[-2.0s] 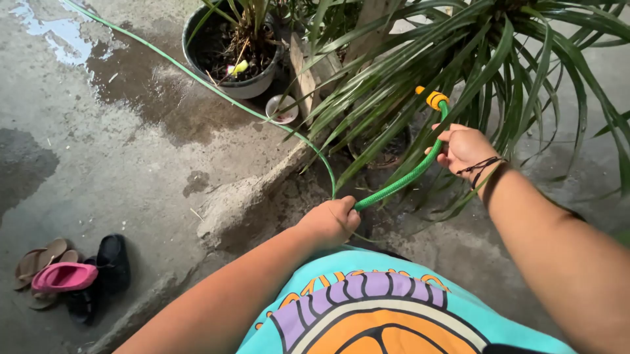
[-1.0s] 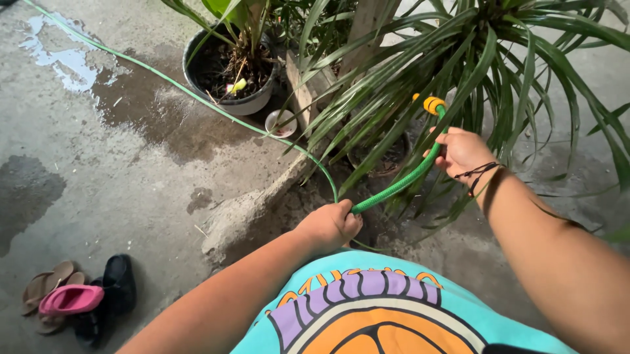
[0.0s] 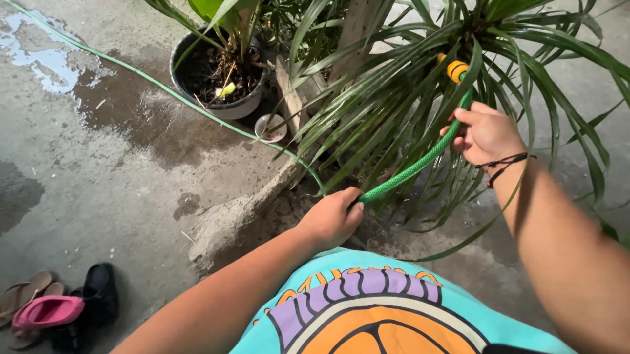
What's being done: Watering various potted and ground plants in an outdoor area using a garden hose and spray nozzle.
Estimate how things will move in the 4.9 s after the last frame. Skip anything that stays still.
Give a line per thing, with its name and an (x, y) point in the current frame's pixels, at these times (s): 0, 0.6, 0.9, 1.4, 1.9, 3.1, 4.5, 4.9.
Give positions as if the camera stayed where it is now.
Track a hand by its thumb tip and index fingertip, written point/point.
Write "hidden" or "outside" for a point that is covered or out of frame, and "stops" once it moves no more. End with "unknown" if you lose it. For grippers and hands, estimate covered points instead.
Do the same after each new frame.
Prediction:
left hand: (363, 208)/(360, 202) (361, 207)/(360, 202) (361, 207)/(361, 200) (360, 208)/(359, 201) (360, 212)/(360, 208) stops
right hand: (459, 110)/(455, 113) (457, 113)/(452, 116) (456, 113)/(451, 116) (454, 114)/(450, 116) (452, 119)/(449, 123) (449, 123)/(445, 125) stops

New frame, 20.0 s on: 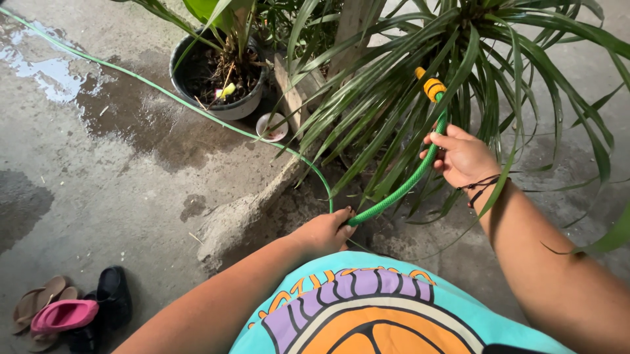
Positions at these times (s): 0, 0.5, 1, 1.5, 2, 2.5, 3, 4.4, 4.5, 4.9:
green garden hose with yellow nozzle: (411, 183) (406, 188) (403, 195) stops
left hand: (354, 230)/(354, 221) (350, 236)/(349, 227) (348, 243)/(342, 235) (346, 244)/(342, 234) (347, 243)/(342, 234) (348, 247)/(344, 234) (346, 252)/(347, 237) (348, 248)/(342, 238) stops
right hand: (434, 135)/(433, 136) (427, 142)/(425, 146) (423, 152)/(421, 154) (420, 157)/(419, 156) (422, 154)/(420, 156) (424, 153)/(423, 154) (425, 159)/(419, 153) stops

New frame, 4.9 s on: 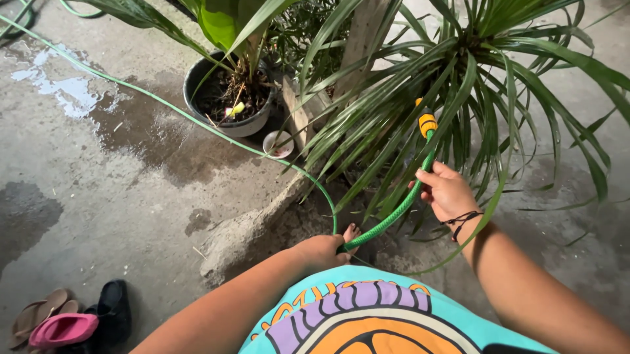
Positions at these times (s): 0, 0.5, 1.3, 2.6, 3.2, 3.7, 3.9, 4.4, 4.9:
right hand: (419, 172)/(417, 172) (421, 172)/(419, 173) (422, 173)/(416, 165) (424, 168)/(421, 167) (424, 167)/(418, 159) (424, 168)/(419, 167) stops

